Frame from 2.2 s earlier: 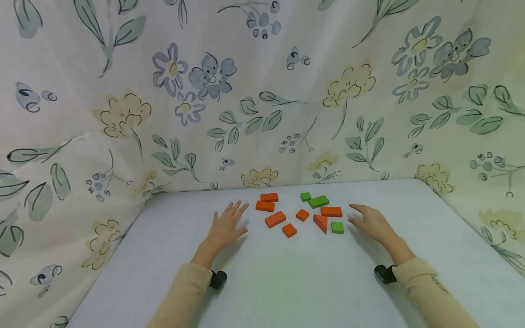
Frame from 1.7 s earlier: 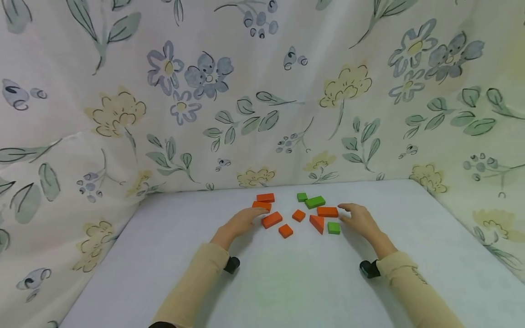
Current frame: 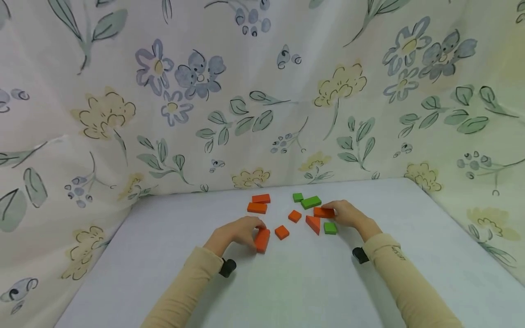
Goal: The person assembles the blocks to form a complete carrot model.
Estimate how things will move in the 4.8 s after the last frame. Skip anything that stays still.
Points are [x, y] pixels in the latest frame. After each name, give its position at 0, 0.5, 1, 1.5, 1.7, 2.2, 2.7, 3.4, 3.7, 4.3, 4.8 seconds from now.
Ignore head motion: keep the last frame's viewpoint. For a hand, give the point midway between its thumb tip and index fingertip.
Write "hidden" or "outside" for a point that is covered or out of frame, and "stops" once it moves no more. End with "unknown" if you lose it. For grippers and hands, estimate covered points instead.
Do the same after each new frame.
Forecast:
orange rectangular block: [262, 241] [267, 247] [268, 257] [266, 261] [266, 262] [266, 263] [266, 262] stops
orange rectangular block: [324, 212] [325, 214] [324, 215] [331, 214] [334, 215] [339, 215] [330, 222] [313, 233] [306, 242] [290, 256] [284, 259]
left hand: [262, 242] [266, 249] [266, 259] [264, 263] [264, 265] [266, 263] [265, 258] stops
right hand: [328, 215] [328, 214] [324, 215] [332, 217] [334, 217] [339, 217] [330, 224] [312, 237] [305, 245] [288, 258] [282, 261]

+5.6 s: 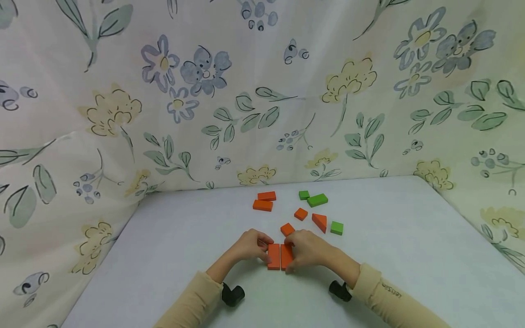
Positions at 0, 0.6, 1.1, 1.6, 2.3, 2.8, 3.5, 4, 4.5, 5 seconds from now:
left hand: [272, 255] [272, 255] [272, 255] [272, 255] [272, 246] [259, 208] [260, 204] [259, 207] [261, 209] [266, 210]

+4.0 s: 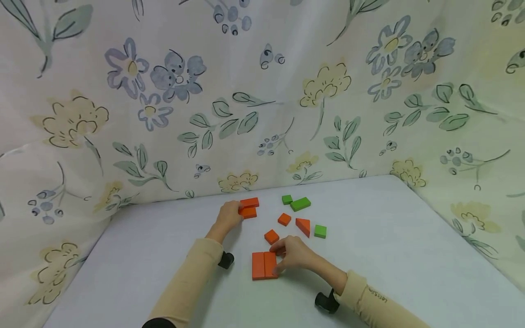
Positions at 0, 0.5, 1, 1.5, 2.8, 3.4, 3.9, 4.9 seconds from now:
orange rectangular block: [249, 213] [248, 216] [250, 216] [244, 222] [243, 259] [246, 267] stops
left hand: [241, 215] [244, 216] [249, 217] [244, 224] [244, 261] [247, 269] stops

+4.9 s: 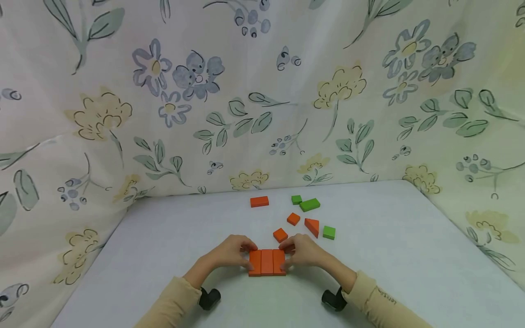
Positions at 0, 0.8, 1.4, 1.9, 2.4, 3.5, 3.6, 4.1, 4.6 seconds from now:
small orange square block: [281, 235] [281, 235] [282, 237] [284, 238] [276, 253] [262, 285] stops
right hand: [280, 259] [282, 234] [283, 238] [285, 241] [278, 256] [261, 291] stops

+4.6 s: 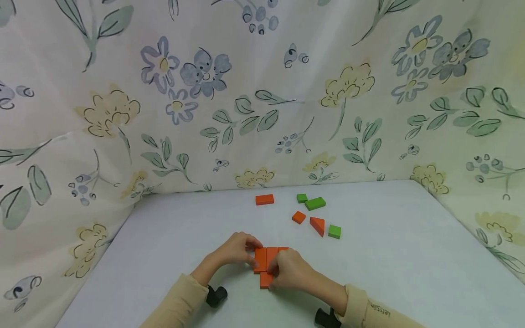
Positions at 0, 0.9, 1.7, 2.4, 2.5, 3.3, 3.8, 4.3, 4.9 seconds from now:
small orange square block: [299, 217] [297, 217] [300, 217] [292, 234] [290, 240] [281, 277] stops
right hand: [267, 285] [295, 220] [305, 219] [294, 237] [292, 243] [284, 280] [281, 284] stops

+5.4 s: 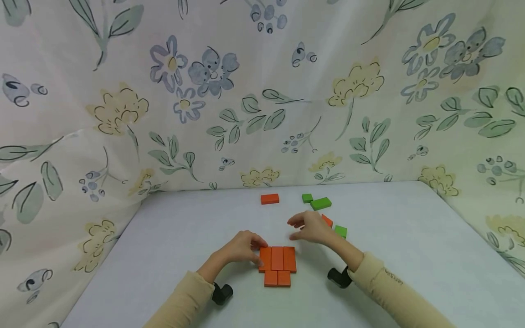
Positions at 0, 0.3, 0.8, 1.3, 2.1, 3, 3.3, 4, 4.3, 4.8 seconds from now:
orange rectangular block: [270, 199] [270, 199] [269, 199] [274, 199] [277, 207] [283, 264] [280, 285] [278, 294] stops
right hand: [289, 234] [286, 209] [275, 200] [280, 203] [283, 210] [291, 267] [288, 288] [285, 299] [283, 300] [283, 293]

